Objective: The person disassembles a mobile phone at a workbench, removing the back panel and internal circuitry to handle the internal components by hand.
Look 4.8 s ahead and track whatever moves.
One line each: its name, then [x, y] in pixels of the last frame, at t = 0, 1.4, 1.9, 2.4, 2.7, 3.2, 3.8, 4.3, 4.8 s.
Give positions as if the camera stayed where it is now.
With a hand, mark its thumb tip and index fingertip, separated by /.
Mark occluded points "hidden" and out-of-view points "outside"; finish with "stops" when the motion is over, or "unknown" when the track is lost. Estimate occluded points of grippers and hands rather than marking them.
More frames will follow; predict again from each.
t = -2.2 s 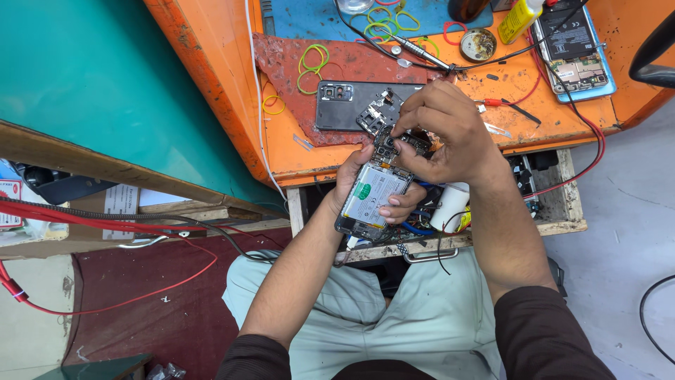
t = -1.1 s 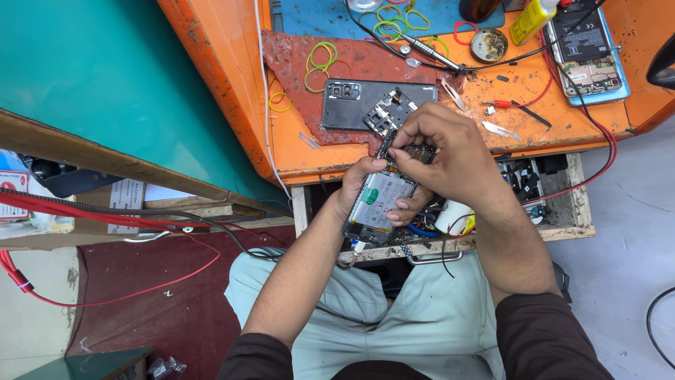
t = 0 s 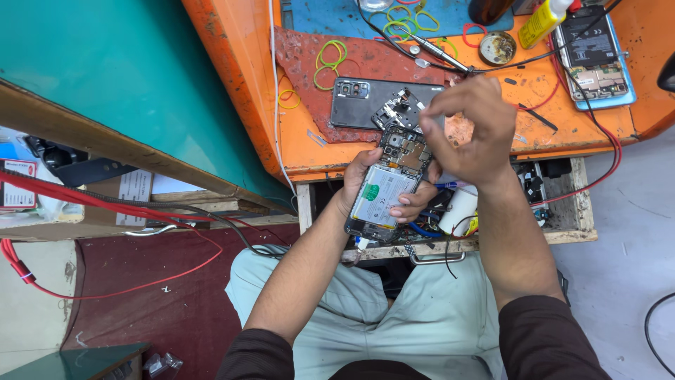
opened smartphone with exposed battery: [388, 186] [384, 185] [385, 185] [381, 182] [388, 182] [384, 186] [388, 200] stops
copper-shielded phone motherboard: [407, 150] [396, 148] [395, 146] [391, 145] [403, 147] [400, 152] hidden hidden hidden
left hand: [371, 149]/[431, 180] [365, 143]/[417, 174] [365, 142]/[409, 179] [358, 138]/[420, 170] [359, 140]/[425, 176] [360, 138]/[415, 161] [391, 141]/[414, 202] [393, 139]/[426, 200] [392, 139]/[430, 203]
right hand: [421, 119]/[428, 115] [398, 161]/[401, 145] [397, 162]/[406, 151] [405, 137]/[416, 131] [423, 101]/[425, 92] [388, 162]/[395, 153] [410, 179]/[410, 165] [415, 178]/[412, 166] [416, 178]/[411, 167]

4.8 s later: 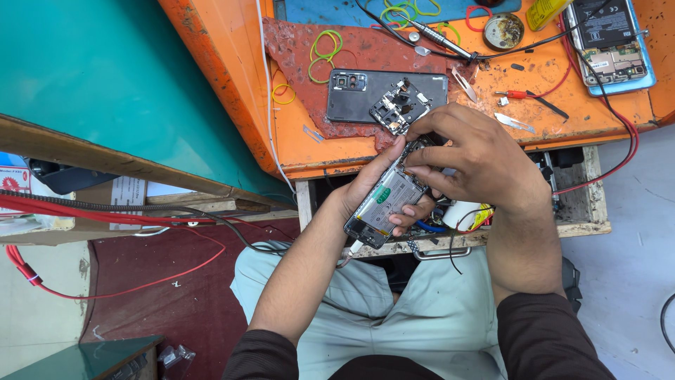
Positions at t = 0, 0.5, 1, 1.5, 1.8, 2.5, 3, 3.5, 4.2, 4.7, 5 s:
opened smartphone with exposed battery: [392, 194] [392, 193] [393, 193] [392, 194] [390, 202] [393, 202] [396, 200] [392, 208] [391, 202] stops
copper-shielded phone motherboard: hidden hidden hidden hidden hidden [410, 172] [422, 170] [420, 182] [417, 175] stops
left hand: [393, 133]/[434, 199] [393, 134]/[434, 199] [393, 135]/[434, 199] [395, 136]/[433, 200] [394, 138]/[433, 201] [390, 138]/[434, 204] [396, 145]/[440, 205] [380, 168]/[435, 218] [376, 167]/[433, 212] [380, 172]/[433, 213] [377, 167]/[431, 208]
right hand: [417, 175]/[412, 163] [417, 174]/[413, 162] [418, 174]/[412, 162] [418, 176]/[415, 160] [415, 178]/[413, 161] [414, 185]/[408, 172] [430, 131]/[435, 126] [435, 99]/[440, 93] [416, 119]/[424, 87] [409, 109]/[428, 73] [463, 70]/[466, 71]

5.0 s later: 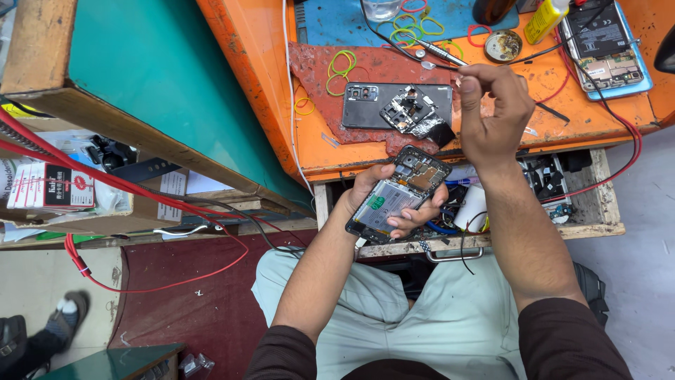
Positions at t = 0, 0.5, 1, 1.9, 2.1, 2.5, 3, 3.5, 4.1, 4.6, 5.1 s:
opened smartphone with exposed battery: [399, 195] [403, 209] [415, 210] [434, 217] [436, 215] [437, 217] [438, 213] [435, 218] [433, 219] [433, 219] [397, 237]
copper-shielded phone motherboard: [422, 170] [423, 180] hidden hidden hidden hidden hidden hidden hidden hidden [396, 208]
left hand: [385, 164]/[437, 203] [388, 157]/[439, 210] [431, 195]/[421, 170] [414, 217]/[400, 175] [415, 215]/[400, 173] [418, 217]/[405, 174] [416, 210]/[402, 170] [417, 213]/[405, 175] [416, 214]/[404, 176] [423, 226]/[404, 176] [398, 259]/[429, 188]
right hand: [462, 78]/[465, 79] [496, 140]/[498, 142] [421, 251]/[426, 213] [441, 247]/[464, 199] [444, 245]/[464, 206] [443, 247]/[467, 210] [438, 245]/[467, 210] [433, 247]/[466, 222] [428, 248]/[462, 227] [428, 248]/[460, 224] [393, 289]/[403, 264]

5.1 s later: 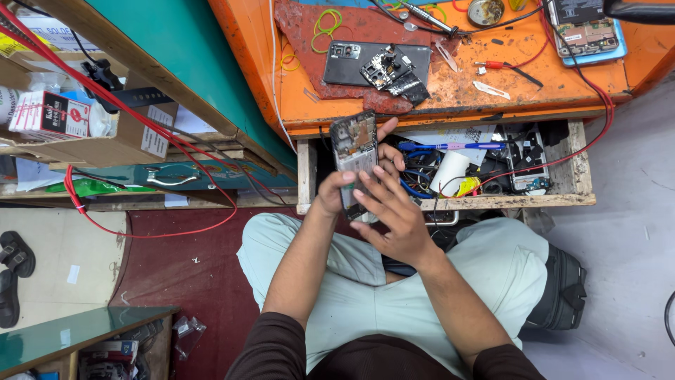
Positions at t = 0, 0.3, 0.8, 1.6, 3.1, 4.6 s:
opened smartphone with exposed battery: [358, 166] [362, 169] [371, 174] [376, 186] stops
copper-shielded phone motherboard: [355, 135] [363, 136] [377, 143] [392, 153] [385, 154] [394, 158]
left hand: [352, 179]/[393, 123] [346, 179]/[398, 138] [358, 179]/[394, 169] [369, 186]/[399, 193] [372, 184]/[396, 194] [380, 173]/[391, 202]
right hand: [355, 220]/[361, 191] [395, 177]/[401, 163] [383, 176]/[384, 159] [392, 181]/[394, 173] [386, 181]/[385, 170] [401, 185]/[392, 174]

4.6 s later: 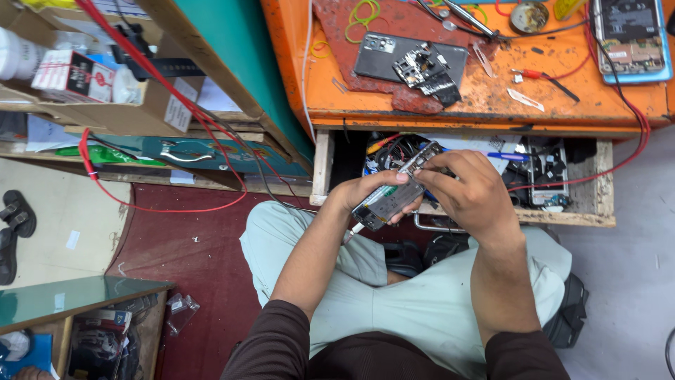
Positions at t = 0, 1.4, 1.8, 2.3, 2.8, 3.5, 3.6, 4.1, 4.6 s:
copper-shielded phone motherboard: [421, 159] [420, 166] [412, 146] [416, 151] [416, 153] [415, 153] [414, 152] [415, 150] [408, 147]
left hand: [405, 173]/[411, 203] [402, 180]/[423, 196] [384, 168]/[423, 177] [390, 172]/[431, 164] [387, 174]/[422, 182] [386, 175]/[414, 191] [387, 174]/[412, 195] [389, 173]/[412, 190] [389, 170]/[412, 187]
right hand: [426, 187]/[420, 175] [424, 185]/[428, 177] [468, 172]/[447, 173] [510, 158]/[461, 174] [505, 150]/[458, 170] [441, 178]/[430, 173] [415, 180]/[421, 172] [405, 174]/[410, 162] [402, 170]/[407, 160]

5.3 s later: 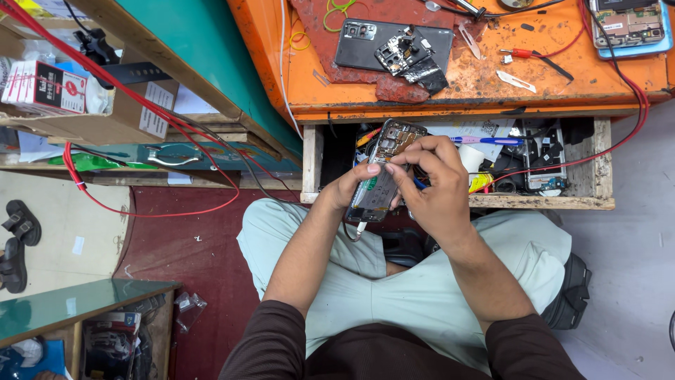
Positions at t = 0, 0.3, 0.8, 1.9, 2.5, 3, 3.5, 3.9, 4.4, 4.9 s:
opened smartphone with exposed battery: [385, 172] [378, 168] [374, 168] [370, 165] [371, 169] [368, 165] [372, 167] [373, 165] [414, 159] [353, 156]
copper-shielded phone motherboard: [400, 140] [390, 136] [383, 139] [378, 134] [382, 139] [378, 135] [383, 138] [385, 134] [390, 140] [396, 147]
left hand: [373, 167]/[402, 181] [359, 165]/[406, 155] [357, 157]/[409, 136] [346, 164]/[403, 126] [350, 170]/[394, 173] [344, 165]/[396, 158] [350, 166]/[400, 157] [354, 162]/[401, 163] [419, 195]/[401, 107] [347, 177]/[379, 112]
right hand: [390, 169]/[397, 159] [383, 176]/[382, 162] [375, 180]/[370, 165] [390, 166]/[395, 151] [389, 162]/[397, 155] [387, 167]/[390, 160] [384, 166]/[397, 151] [396, 160]/[411, 136] [465, 135]/[432, 116] [408, 153]/[412, 122]

